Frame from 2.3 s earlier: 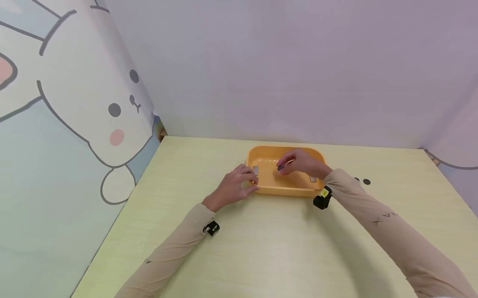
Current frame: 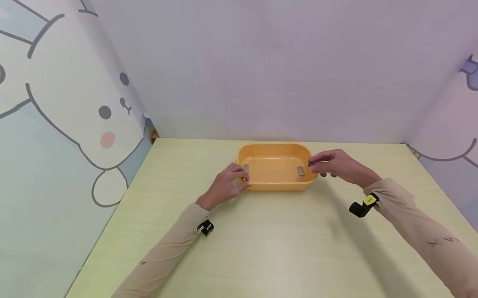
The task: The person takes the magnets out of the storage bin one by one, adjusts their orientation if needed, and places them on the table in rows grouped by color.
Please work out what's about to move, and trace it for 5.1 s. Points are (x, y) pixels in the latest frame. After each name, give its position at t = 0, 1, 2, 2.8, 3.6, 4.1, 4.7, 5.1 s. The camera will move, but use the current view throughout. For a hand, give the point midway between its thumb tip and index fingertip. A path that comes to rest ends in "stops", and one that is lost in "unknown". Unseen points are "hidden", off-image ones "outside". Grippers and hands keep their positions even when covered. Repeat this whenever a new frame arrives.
black round magnet: (311, 163) (342, 161) (357, 165) (363, 167) (367, 172) (364, 173) stops
right hand: (313, 166) (345, 163) (362, 167) (368, 168) (369, 174) stops

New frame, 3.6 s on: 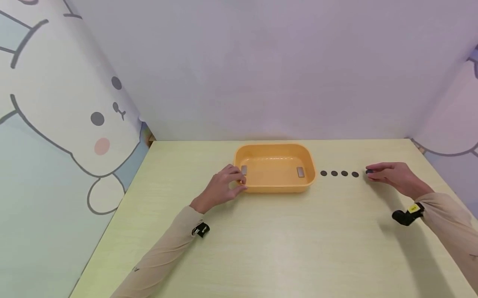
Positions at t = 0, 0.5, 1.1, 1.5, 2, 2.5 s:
right hand: (372, 173) (367, 174) (367, 174) (369, 174) (366, 166) (354, 162)

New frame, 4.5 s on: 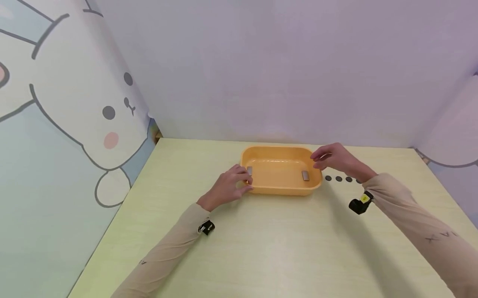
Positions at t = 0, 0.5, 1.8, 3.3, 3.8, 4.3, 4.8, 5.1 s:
silver rectangular magnet: (305, 175) (305, 175) hidden (296, 175) (293, 177) (293, 175) (296, 173) (298, 172)
right hand: (316, 163) (307, 166) (305, 174) (296, 176) (296, 176) (297, 173) (301, 173) (304, 172)

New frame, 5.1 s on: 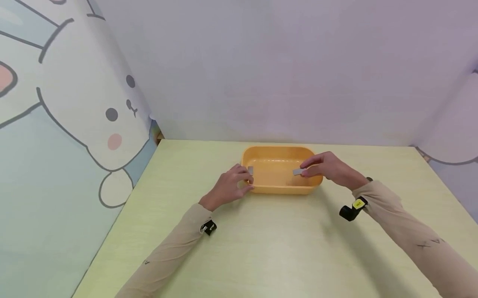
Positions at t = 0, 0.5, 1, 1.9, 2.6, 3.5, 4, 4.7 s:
silver rectangular magnet: (298, 172) (305, 171) (314, 173) (329, 177) (333, 182) (335, 188) (332, 190) (331, 192)
right hand: (304, 172) (312, 172) (321, 175) (337, 178) (342, 182) (343, 189) (340, 192) (340, 192)

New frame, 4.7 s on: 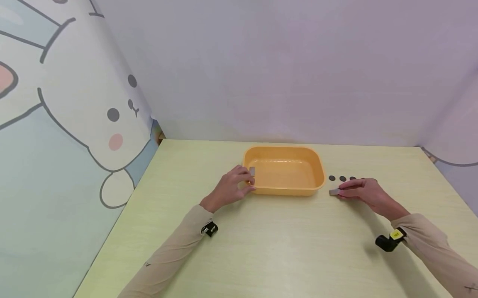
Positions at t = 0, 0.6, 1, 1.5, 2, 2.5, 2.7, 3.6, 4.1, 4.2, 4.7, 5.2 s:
right hand: (343, 192) (344, 193) (345, 194) (345, 195) (345, 197) (343, 196) (342, 197) (341, 180) (330, 172) (327, 170) (308, 165) (293, 160)

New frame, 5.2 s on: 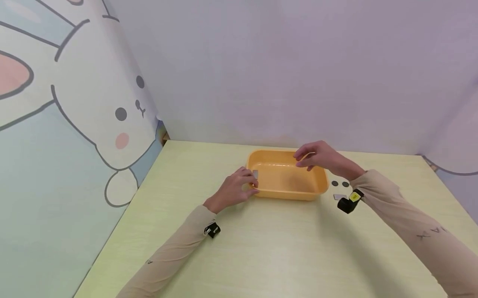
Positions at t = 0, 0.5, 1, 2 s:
right hand: (298, 163) (287, 158) (277, 160) (260, 164)

